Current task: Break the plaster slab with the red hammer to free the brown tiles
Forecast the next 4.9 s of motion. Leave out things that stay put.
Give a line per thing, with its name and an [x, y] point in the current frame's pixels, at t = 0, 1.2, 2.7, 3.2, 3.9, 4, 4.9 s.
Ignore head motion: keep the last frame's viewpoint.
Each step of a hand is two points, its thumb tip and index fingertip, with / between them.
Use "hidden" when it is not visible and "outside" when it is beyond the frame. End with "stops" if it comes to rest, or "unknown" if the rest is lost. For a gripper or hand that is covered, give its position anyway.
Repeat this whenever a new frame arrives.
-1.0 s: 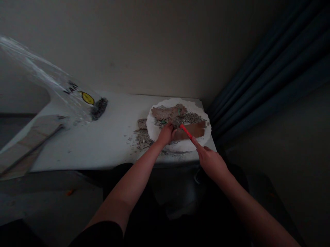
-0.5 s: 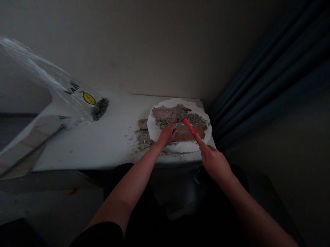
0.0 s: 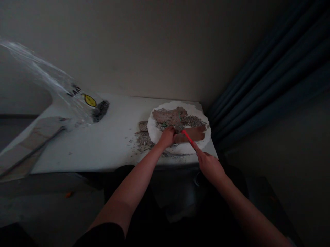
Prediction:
red-handled hammer: [190, 139] [190, 140] [206, 144] [205, 144] [206, 144] [205, 144] [196, 135]
left hand: [176, 134]/[176, 135] [179, 142]/[175, 129] [145, 140]/[146, 138] [178, 131]/[178, 132] stops
right hand: [199, 155]/[196, 140] [197, 157]/[194, 143] [209, 159]/[208, 147] [210, 160]/[208, 147] [210, 159]/[207, 147] [210, 159]/[208, 147] [202, 154]/[200, 139]

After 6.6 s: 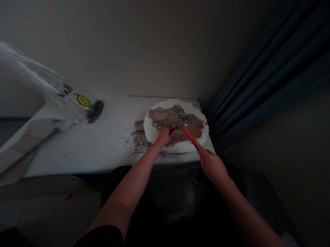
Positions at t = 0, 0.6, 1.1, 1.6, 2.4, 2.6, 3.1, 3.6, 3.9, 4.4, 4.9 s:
red-handled hammer: [191, 137] [190, 136] [192, 132] [190, 138] [188, 142] [190, 140] [192, 143] [196, 143] stops
left hand: [176, 131]/[175, 133] [175, 132]/[174, 133] [175, 132]/[174, 133] [175, 133]/[175, 134] [167, 133]/[171, 124] [156, 130]/[160, 122] [168, 146]/[165, 136] [150, 141]/[151, 138] [150, 156]/[150, 154] [156, 155]/[154, 152] [151, 152]/[149, 150]
right hand: [200, 154]/[197, 139] [199, 152]/[195, 138] [199, 151]/[197, 136] [198, 153]/[194, 139] [196, 156]/[193, 142] [197, 156]/[193, 142] [198, 158]/[196, 144] [201, 156]/[200, 143] stops

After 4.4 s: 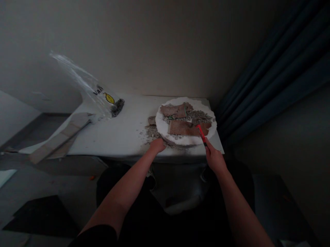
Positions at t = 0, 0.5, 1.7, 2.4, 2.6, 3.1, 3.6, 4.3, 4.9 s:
red-handled hammer: [203, 136] [203, 134] [204, 134] [204, 135] [203, 135] [202, 128] [201, 125] [199, 127] [198, 128]
left hand: [165, 146]/[163, 144] [161, 142]/[159, 141] [184, 125]/[184, 124] [184, 125]/[184, 125] stops
right hand: [206, 148]/[205, 137] [207, 148]/[205, 137] [207, 147]/[206, 138] [207, 147]/[206, 137] [207, 147]/[206, 138] [208, 141]/[206, 130] [205, 141]/[204, 128] stops

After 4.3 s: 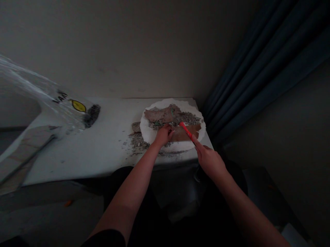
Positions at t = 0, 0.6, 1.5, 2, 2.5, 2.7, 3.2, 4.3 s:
red-handled hammer: [189, 134] [189, 135] [188, 134] [189, 138] [194, 141] stops
left hand: [173, 132]/[173, 133] [173, 132]/[173, 133] [176, 140]/[171, 125] [149, 127]/[147, 119] [144, 153]/[143, 150] [148, 151]/[146, 148] [149, 135]/[151, 132] [175, 128]/[174, 130]
right hand: [197, 149]/[194, 134] [196, 149]/[192, 135] [196, 153]/[191, 137] [196, 154]/[194, 139] [198, 155]/[197, 142] stops

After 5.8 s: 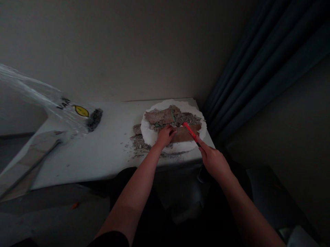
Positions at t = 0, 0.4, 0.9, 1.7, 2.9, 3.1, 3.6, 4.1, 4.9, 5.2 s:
red-handled hammer: [193, 134] [193, 134] [192, 134] [190, 137] [193, 133] [189, 139] [190, 140] [196, 141] stops
left hand: [176, 132]/[176, 133] [175, 132]/[175, 133] [175, 132]/[175, 133] [175, 132]/[175, 133] [178, 139]/[174, 125] [178, 141]/[174, 126] [176, 138]/[173, 124] [142, 138]/[142, 137] [147, 140]/[148, 139] [173, 135]/[175, 135]
right hand: [200, 149]/[197, 136] [200, 151]/[197, 136] [198, 152]/[195, 136] [199, 151]/[195, 136] [200, 151]/[196, 135] [198, 154]/[193, 139] [197, 157]/[193, 143] [200, 156]/[199, 143] stops

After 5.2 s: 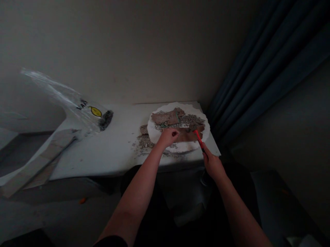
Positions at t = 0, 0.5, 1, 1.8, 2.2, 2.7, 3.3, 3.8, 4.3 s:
red-handled hammer: [200, 141] [202, 140] [202, 141] [202, 141] [201, 135] [197, 133] [198, 132] [196, 136] [198, 132]
right hand: [204, 155]/[203, 143] [205, 154]/[204, 142] [205, 154]/[204, 142] [205, 153]/[204, 142] [206, 150]/[204, 137] [203, 149]/[201, 135] stops

